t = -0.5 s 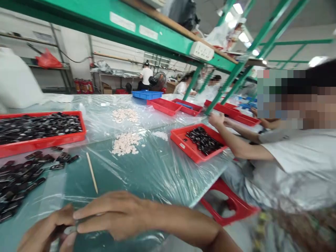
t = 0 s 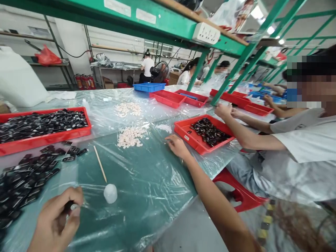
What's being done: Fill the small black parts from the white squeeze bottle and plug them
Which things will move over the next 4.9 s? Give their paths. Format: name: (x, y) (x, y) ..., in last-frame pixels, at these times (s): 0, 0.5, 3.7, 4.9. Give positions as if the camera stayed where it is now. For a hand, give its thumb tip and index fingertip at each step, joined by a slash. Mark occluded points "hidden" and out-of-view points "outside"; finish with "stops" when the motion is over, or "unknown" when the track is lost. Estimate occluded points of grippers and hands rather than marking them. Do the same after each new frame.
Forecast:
left hand: (84, 205)/(76, 215) (88, 204)/(82, 210) unknown
right hand: (161, 140)/(162, 138) (146, 140)/(150, 145) (121, 146)/(123, 143) (108, 169)/(111, 166)

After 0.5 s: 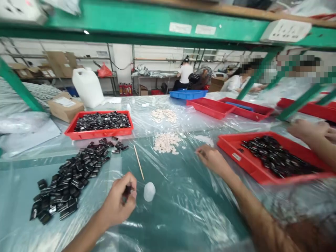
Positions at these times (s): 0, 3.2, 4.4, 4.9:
right hand: (188, 147)/(191, 154) (158, 149)/(159, 146) (148, 166)/(150, 164) unknown

